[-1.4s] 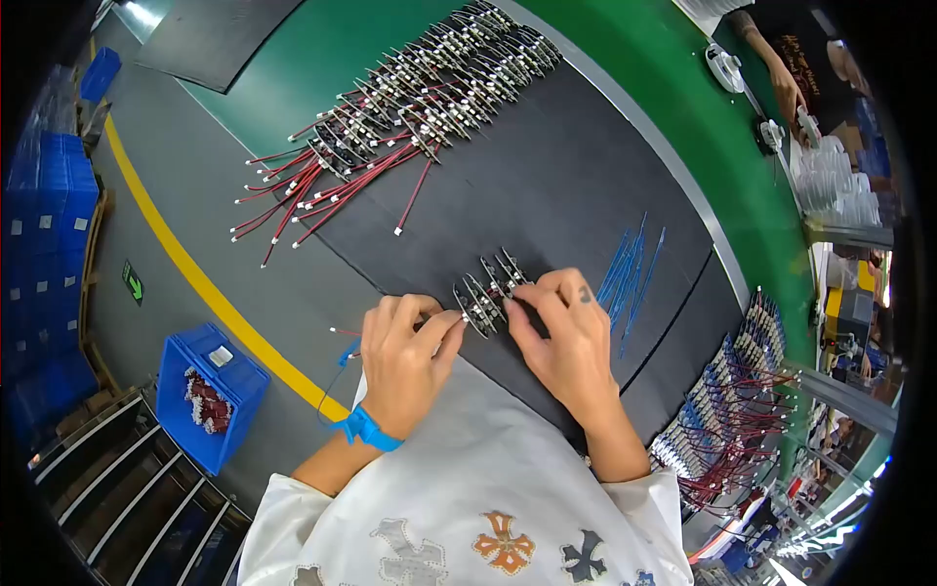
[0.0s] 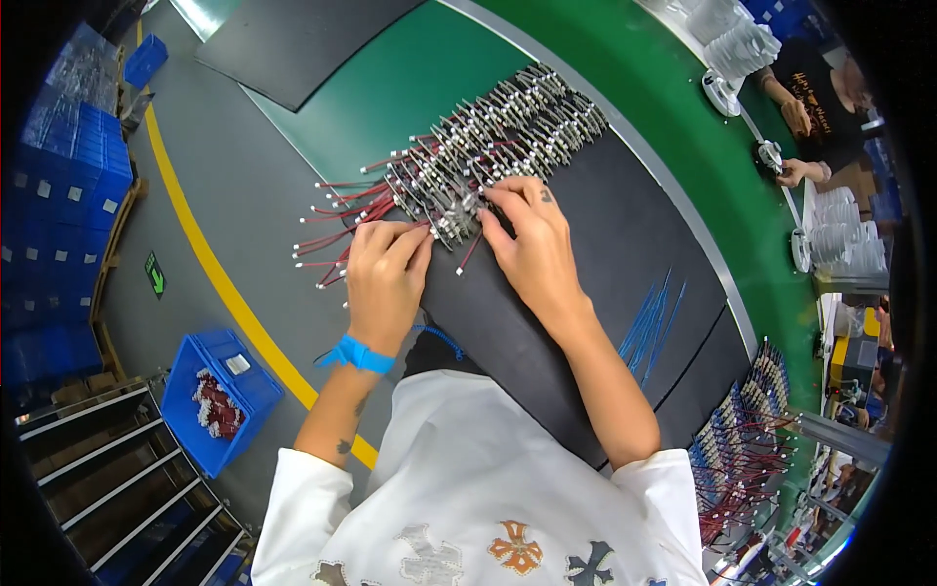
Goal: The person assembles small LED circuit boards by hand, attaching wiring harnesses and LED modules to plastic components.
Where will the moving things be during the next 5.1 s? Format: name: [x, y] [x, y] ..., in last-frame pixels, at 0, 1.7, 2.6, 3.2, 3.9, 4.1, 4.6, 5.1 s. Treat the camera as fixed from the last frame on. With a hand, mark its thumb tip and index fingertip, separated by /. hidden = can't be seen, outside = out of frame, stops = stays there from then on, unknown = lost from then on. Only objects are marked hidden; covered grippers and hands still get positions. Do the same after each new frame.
bunch of small wired LED boards: [455, 214] [467, 230] stops
row of six LED boards with red wires: hidden [717, 397] [634, 389] [602, 284] [603, 365] [590, 342] [575, 320] [493, 365]
row of six LED boards with red wires: hidden [715, 437] [692, 377] [642, 333] [663, 408] [695, 390] stops
thin blue circuit board edge strip: hidden hidden hidden hidden hidden [584, 301] [560, 265] [521, 292]
thin blue circuit board edge strip: hidden hidden hidden [607, 336] [678, 374] [694, 383] [710, 386] hidden
left hand: [425, 241]/[423, 227] [626, 375]/[642, 354] [654, 350]/[651, 337] [565, 297]/[578, 266] [598, 330]/[607, 357] [582, 317]/[593, 332] [561, 283]/[576, 296] [503, 302]/[514, 342]
right hand: [490, 213]/[492, 195] [678, 416]/[674, 407] [602, 461]/[625, 461] [568, 443]/[639, 399] [677, 383]/[649, 370] [703, 377]/[686, 383] [671, 567]/[667, 563] [593, 319]/[581, 306]

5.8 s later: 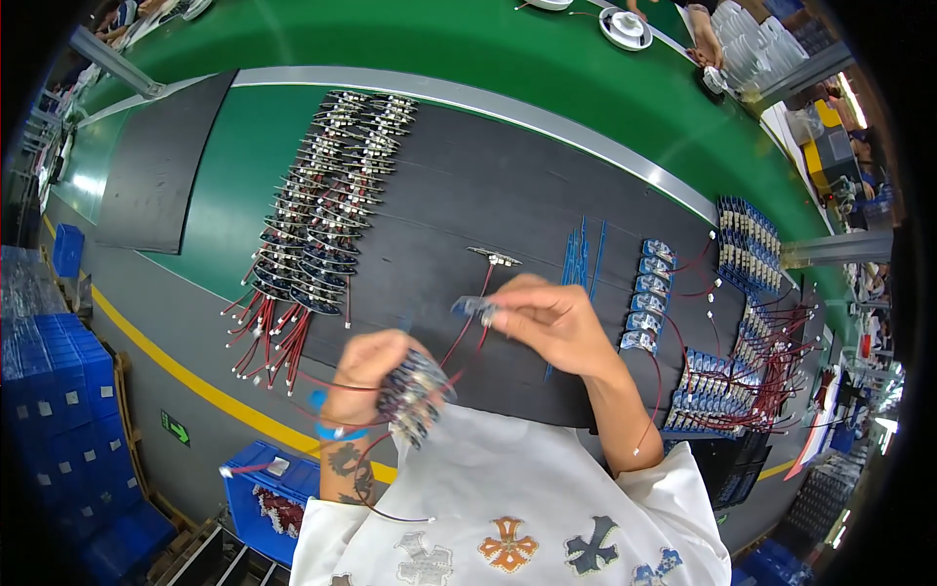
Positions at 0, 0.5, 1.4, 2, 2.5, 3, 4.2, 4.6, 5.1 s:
row of six LED boards with red wires: [416, 396] [360, 386] [365, 359] [434, 411] [431, 383] [462, 394] [490, 274] [492, 283] [488, 282]
thin blue circuit board edge strip: [406, 331] [314, 327] [398, 322] [454, 318] [426, 300] [470, 307] [390, 303] [464, 351] hidden
left hand: [398, 336]/[421, 361] [315, 338]/[346, 355] [321, 323]/[350, 328] [412, 369]/[445, 401] [405, 352]/[437, 369] [433, 378]/[450, 391] [430, 414]/[443, 438] [472, 392]/[448, 407] [472, 341]/[460, 322]
right hand: [494, 325]/[480, 311] [502, 276]/[507, 267] [508, 293]/[503, 279] [486, 358]/[475, 346] [497, 323]/[495, 303] [487, 378]/[478, 365] [492, 387]/[478, 376] [489, 348]/[492, 314] [570, 294]/[577, 270]

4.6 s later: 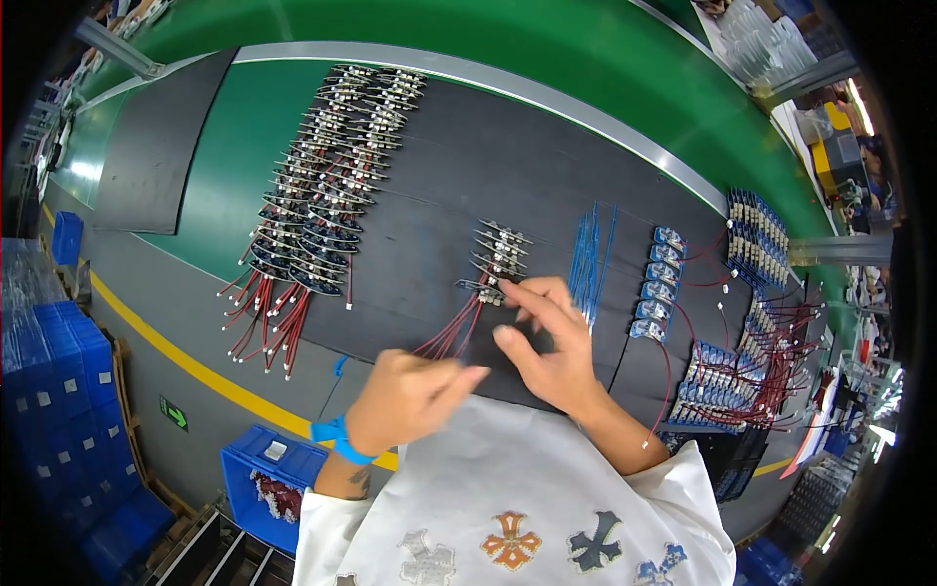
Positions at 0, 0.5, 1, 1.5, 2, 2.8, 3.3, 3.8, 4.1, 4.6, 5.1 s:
row of six LED boards with red wires: [499, 264] [494, 263] [490, 261] [490, 258] [486, 245] [445, 107] [452, 105] stops
row of six LED boards with red wires: [659, 283] [659, 283] [659, 283] [659, 283] [659, 283] [659, 283] [659, 283] [664, 282] [663, 286] [540, 302] [534, 317]
thin blue circuit board edge strip: hidden hidden hidden hidden hidden hidden hidden [644, 278] [648, 289] [568, 312] [563, 319]
left hand: [476, 378]/[450, 393] [475, 324]/[463, 304] [475, 311]/[469, 298] [477, 299]/[472, 302] [471, 285]/[464, 288] [426, 137]/[422, 142] [435, 132]/[423, 137] [640, 528]/[688, 509] [537, 538]/[589, 528] [501, 259]/[531, 272] [507, 271]/[534, 288]
right hand: [495, 332]/[499, 296] [578, 277]/[586, 252] [520, 250]/[513, 233] [517, 251]/[509, 236] [523, 241]/[522, 218] [530, 239]/[530, 218] [561, 409]/[561, 384] [645, 334]/[676, 313] [689, 324]/[683, 312] [604, 379]/[598, 363] [527, 405]/[550, 406]

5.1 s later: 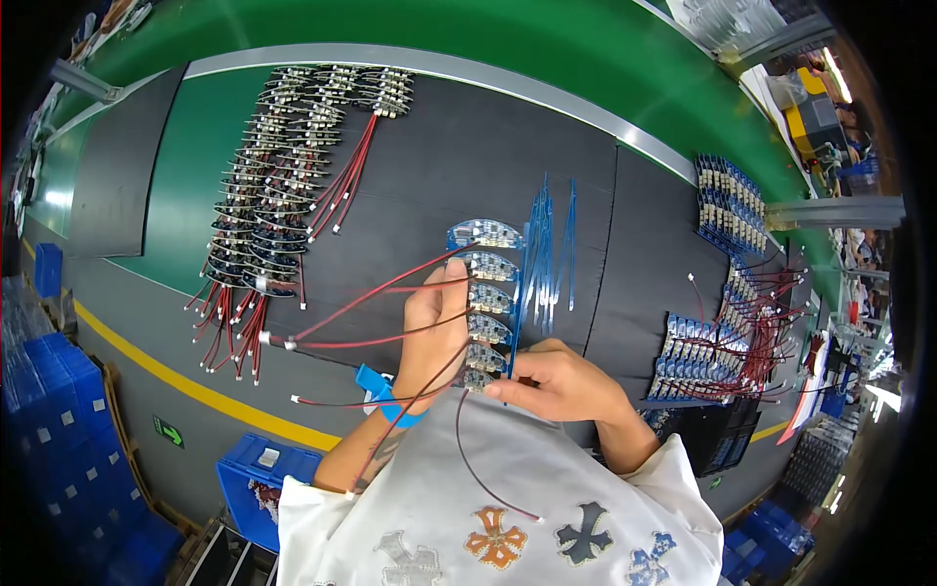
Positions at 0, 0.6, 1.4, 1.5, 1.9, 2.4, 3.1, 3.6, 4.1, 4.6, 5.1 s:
row of six LED boards with red wires: [488, 303] [509, 305] [478, 257] [471, 240] [461, 244] [442, 265] [442, 265] [442, 265] [442, 265] [444, 305] [449, 313]
thin blue circuit board edge strip: [518, 303] [536, 325] [596, 267] [613, 249] [616, 260] [534, 345] [546, 394] [563, 414] [636, 270] stops
left hand: [453, 258]/[487, 273] [484, 276]/[521, 277] [464, 198]/[470, 233] [471, 176]/[462, 212] [478, 208]/[472, 211] [492, 349]/[506, 340] [495, 356]/[508, 357] [479, 369]/[505, 380] [389, 358]/[382, 325] [412, 396]/[405, 361] [448, 341]/[411, 324]
right hand: [487, 395]/[514, 393] [494, 391]/[504, 396] [615, 234]/[583, 272] [629, 224]/[599, 258] [620, 244]/[595, 279] [521, 365]/[525, 381] [533, 364]/[545, 379] [573, 361]/[565, 381] [491, 270]/[472, 252] [461, 324]/[459, 315] [478, 215]/[471, 201]

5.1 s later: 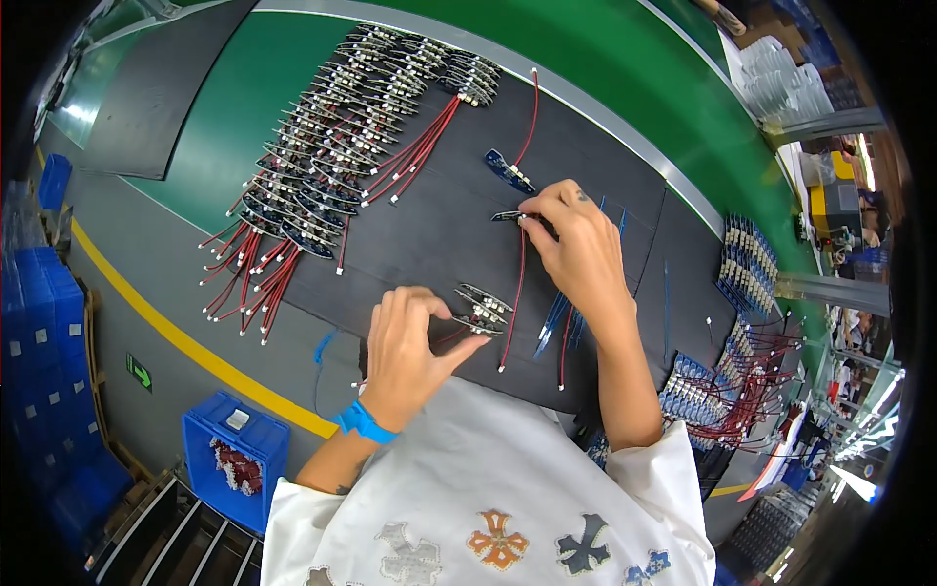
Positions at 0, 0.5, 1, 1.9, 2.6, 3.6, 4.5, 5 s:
row of six LED boards with red wires: [482, 311] [483, 298] [479, 298] [481, 288] [479, 294] [474, 292] [470, 298] [472, 305]
left hand: [476, 338]/[447, 314] [461, 328]/[453, 320] [461, 338]/[455, 322] [462, 320]/[459, 314] [459, 339]/[446, 318] [353, 357]/[350, 341] [447, 345]/[441, 332] [441, 352]/[437, 344]
right hand: [535, 221]/[531, 206] [545, 336]/[553, 317] [549, 286]/[549, 268] [561, 329]/[567, 312] [522, 185]/[535, 174] [563, 353]/[566, 336] [507, 299]/[512, 293] [507, 310]/[512, 303]

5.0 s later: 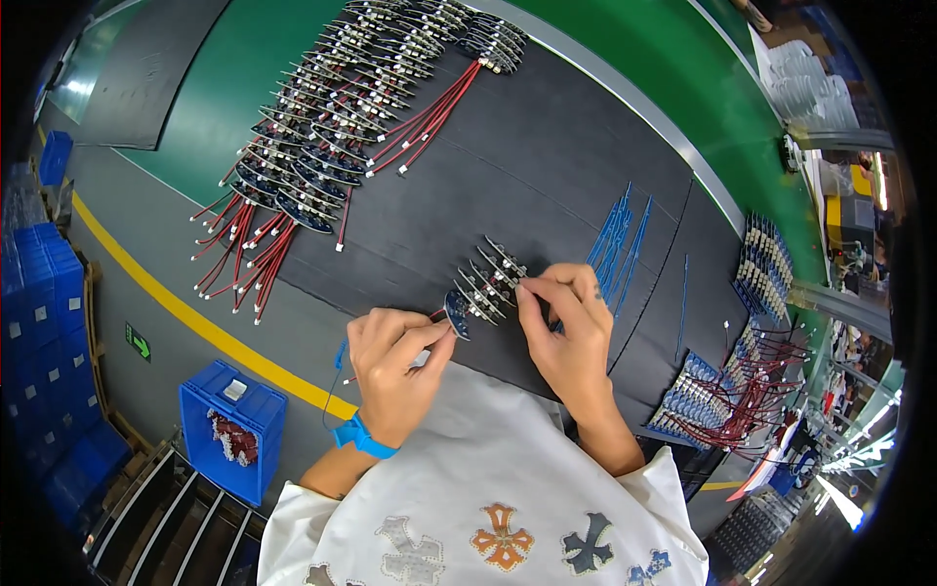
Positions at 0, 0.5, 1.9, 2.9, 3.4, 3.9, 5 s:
row of six LED boards with red wires: [485, 287] [485, 285] [451, 305] [467, 90] [481, 89] stops
left hand: [447, 336]/[445, 328] [449, 339]/[444, 324] [426, 354]/[427, 330] [445, 125]/[434, 120] [518, 279]/[532, 262] [580, 367]/[607, 338] [598, 313]/[615, 276]
right hand: [521, 296]/[528, 289] [487, 346]/[491, 337] [488, 307]/[487, 282] [495, 86]/[496, 71] [618, 379]/[616, 381] [688, 380]/[682, 376] [668, 380]/[703, 377]

